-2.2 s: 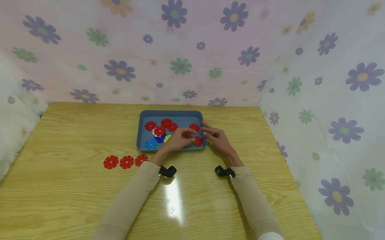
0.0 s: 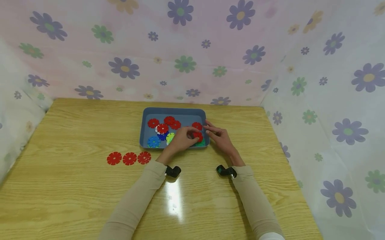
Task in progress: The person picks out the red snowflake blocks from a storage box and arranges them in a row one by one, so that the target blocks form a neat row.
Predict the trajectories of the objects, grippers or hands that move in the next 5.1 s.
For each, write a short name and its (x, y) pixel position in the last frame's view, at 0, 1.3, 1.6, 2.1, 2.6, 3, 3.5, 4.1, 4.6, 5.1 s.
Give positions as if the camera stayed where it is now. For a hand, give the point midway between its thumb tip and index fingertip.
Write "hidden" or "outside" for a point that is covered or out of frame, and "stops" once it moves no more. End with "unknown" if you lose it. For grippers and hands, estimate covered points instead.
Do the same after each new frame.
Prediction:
red snowflake block: (197, 137) (196, 128) (191, 133) (183, 156) (172, 166) (163, 163) (159, 160) stops
left hand: (203, 136) (200, 128) (193, 132) (186, 155) (177, 166) (167, 162) (163, 160) stops

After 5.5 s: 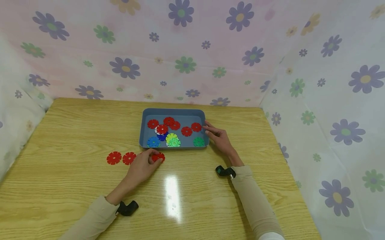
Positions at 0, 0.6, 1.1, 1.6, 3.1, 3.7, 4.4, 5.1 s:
left hand: (163, 158) (163, 159) (162, 159) (162, 159) (170, 141) (168, 125) (170, 128) (169, 129)

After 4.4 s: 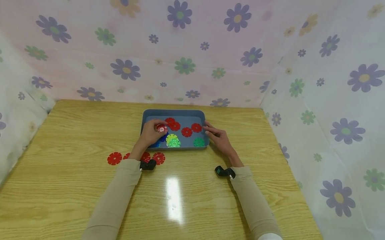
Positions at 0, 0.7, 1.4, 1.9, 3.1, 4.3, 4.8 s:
red snowflake block: (162, 129) (164, 132) (164, 132) (163, 129) (165, 124) (175, 159) (174, 162)
left hand: (170, 128) (169, 129) (167, 128) (167, 126) (168, 125) (179, 160) (179, 162)

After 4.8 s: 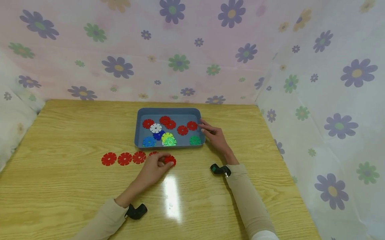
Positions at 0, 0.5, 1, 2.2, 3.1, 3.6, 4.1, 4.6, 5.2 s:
left hand: (176, 161) (175, 158) (175, 157) (174, 157) (174, 157) (173, 156) (173, 151) (163, 124) (168, 118)

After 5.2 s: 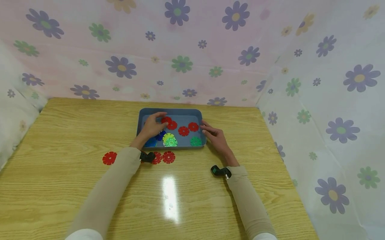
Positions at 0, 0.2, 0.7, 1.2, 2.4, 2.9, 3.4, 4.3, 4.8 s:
red snowflake block: (167, 121) (167, 121) (166, 120) (164, 118) (166, 116) (168, 122) (173, 140) (181, 161) (182, 162)
left hand: (170, 118) (169, 119) (169, 119) (167, 119) (170, 114) (172, 120) (177, 137) (186, 159) (186, 159)

